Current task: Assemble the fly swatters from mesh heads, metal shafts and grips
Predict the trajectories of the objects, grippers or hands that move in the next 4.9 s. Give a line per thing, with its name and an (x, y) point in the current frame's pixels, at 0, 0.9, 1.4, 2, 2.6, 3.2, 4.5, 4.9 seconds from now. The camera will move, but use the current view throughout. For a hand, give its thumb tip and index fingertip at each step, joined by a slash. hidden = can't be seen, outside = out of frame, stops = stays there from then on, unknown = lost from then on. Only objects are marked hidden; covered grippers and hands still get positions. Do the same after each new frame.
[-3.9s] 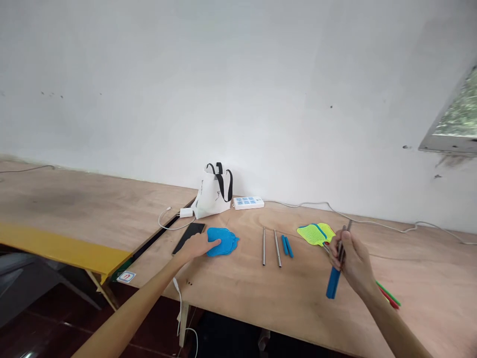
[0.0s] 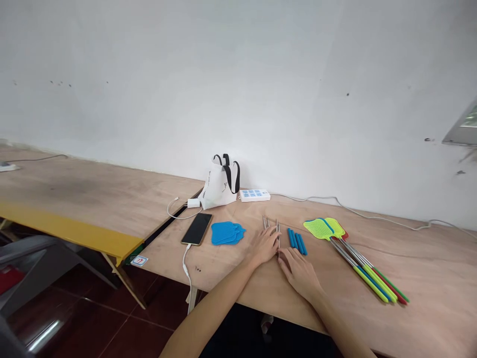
pair of metal shafts: (277, 237) (268, 232) (271, 240) (287, 239) stops
yellow and blue mesh swatter heads: (318, 228) (318, 228) (299, 232) (269, 239) (219, 223) (222, 228) stops
pair of metal shafts: (343, 252) (340, 248) (322, 249) (295, 250) (353, 225) (314, 239) (308, 259) (289, 234)
blue and yellow grips: (373, 283) (362, 284) (359, 279) (354, 271) (331, 273) (308, 275) (261, 226) (268, 228)
left hand: (278, 242)/(283, 237) (272, 241)/(277, 244) (275, 228)/(277, 228) (275, 244)/(275, 248) (221, 227)/(219, 224) (240, 229)/(236, 217) (266, 224)/(265, 235) (270, 225)/(272, 230)
right hand: (280, 260)/(277, 255) (332, 247)/(332, 250) unknown

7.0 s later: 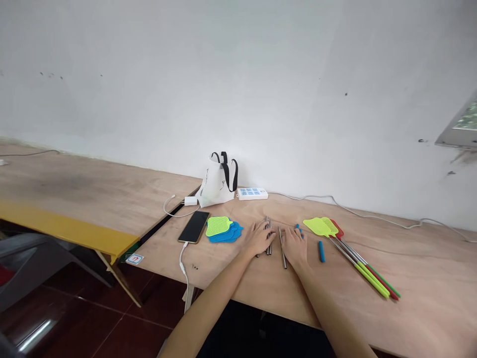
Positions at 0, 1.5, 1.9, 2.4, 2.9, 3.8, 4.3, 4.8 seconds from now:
pair of blue grips: (300, 233) (308, 235) (292, 237) (289, 242) (291, 243) (295, 239) (295, 242) (285, 237)
pair of metal shafts: (282, 248) (272, 238) stops
blue and yellow grips: hidden (305, 241) (291, 241) (283, 240) (284, 243) (289, 235) (302, 244) (293, 238)
left hand: (275, 236)/(276, 234) (276, 239)/(276, 236) (279, 241)/(277, 236) (284, 252)/(279, 236) (281, 247)/(279, 236) (277, 244)/(280, 239) (277, 243)/(279, 238) (279, 238)/(278, 231)
right hand: (284, 236)/(281, 232) (306, 249)/(310, 234) (288, 240)/(286, 231) (281, 249)/(281, 232) (281, 256)/(282, 233) (286, 244)/(289, 224) (304, 255)/(303, 233) (287, 246)/(286, 231)

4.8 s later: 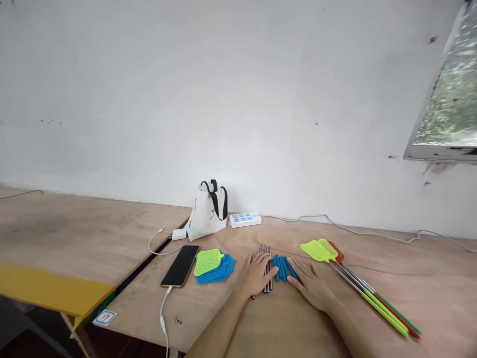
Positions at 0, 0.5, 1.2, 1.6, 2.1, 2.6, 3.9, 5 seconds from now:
pair of blue grips: (284, 267) (276, 264) (276, 263) (277, 268) (276, 274) (275, 266) (277, 262) (279, 268)
blue and yellow grips: (292, 267) hidden hidden hidden hidden hidden (283, 263) (287, 269)
left hand: (277, 269)/(276, 261) (273, 269)/(277, 259) (272, 258)/(272, 254) (269, 247)/(266, 242) (268, 247)/(269, 244) (265, 247)/(269, 245) (268, 250)/(266, 245) (260, 252)/(261, 250)
right hand: (287, 278)/(285, 260) (273, 269)/(277, 256) (275, 269)/(272, 256) (270, 272)/(267, 251) (270, 292)/(264, 259) (264, 294)/(260, 262) (260, 286)/(261, 271) (338, 271)/(343, 270)

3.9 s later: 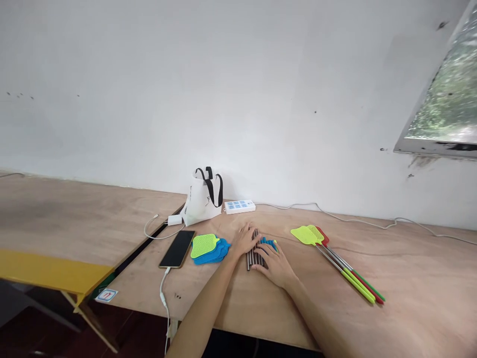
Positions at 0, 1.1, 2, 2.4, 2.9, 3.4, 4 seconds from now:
yellow mesh swatter heads: (307, 235) (307, 235) (306, 234) (269, 255) (257, 288) (214, 247) (215, 248)
pair of metal shafts: (329, 259) (329, 259) (323, 250) (296, 263) (287, 281) (324, 252) (304, 257)
pair of yellow grips: (359, 286) (359, 286) (368, 292) (357, 278) (341, 270) hidden hidden
left hand: (260, 234)/(259, 230) (253, 236)/(254, 235) (253, 234)/(256, 231) (267, 249)/(267, 248) (252, 286)/(254, 293) (217, 247)/(215, 246) (213, 247)/(212, 235)
right hand: (252, 266)/(253, 253) (321, 252)/(326, 251) (324, 250)/(323, 253) (304, 265)/(294, 264) (307, 278)/(292, 277) (327, 257)/(322, 254) (308, 261)/(304, 269)

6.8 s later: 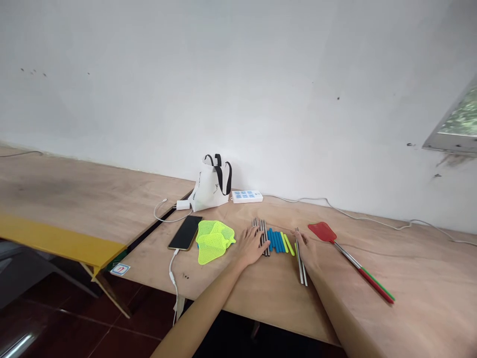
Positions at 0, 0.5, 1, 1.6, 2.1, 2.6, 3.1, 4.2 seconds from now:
pair of metal shafts: (301, 263) (293, 243) (293, 247) (266, 239) stops
red and green mesh swatter heads: (322, 232) (322, 232) (322, 232) (322, 232) (322, 232) (310, 229) (298, 220) (138, 253)
metal shafts with red and green grips: (361, 268) (361, 268) (361, 268) (361, 268) (361, 268) (354, 267) (354, 258) (418, 243)
left hand: (269, 241)/(266, 234) (269, 244)/(265, 233) (261, 229)/(264, 228) (250, 232)/(251, 220) (250, 234)/(259, 226) (252, 225)/(256, 224) (261, 220)/(261, 215) (149, 251)/(156, 245)
right hand: (296, 231)/(290, 233) (292, 221)/(288, 223) (293, 223)/(289, 229) (271, 223)/(273, 218) (334, 242)/(335, 240) (324, 241)/(325, 244) (317, 238)/(313, 236) (348, 229)/(336, 230)

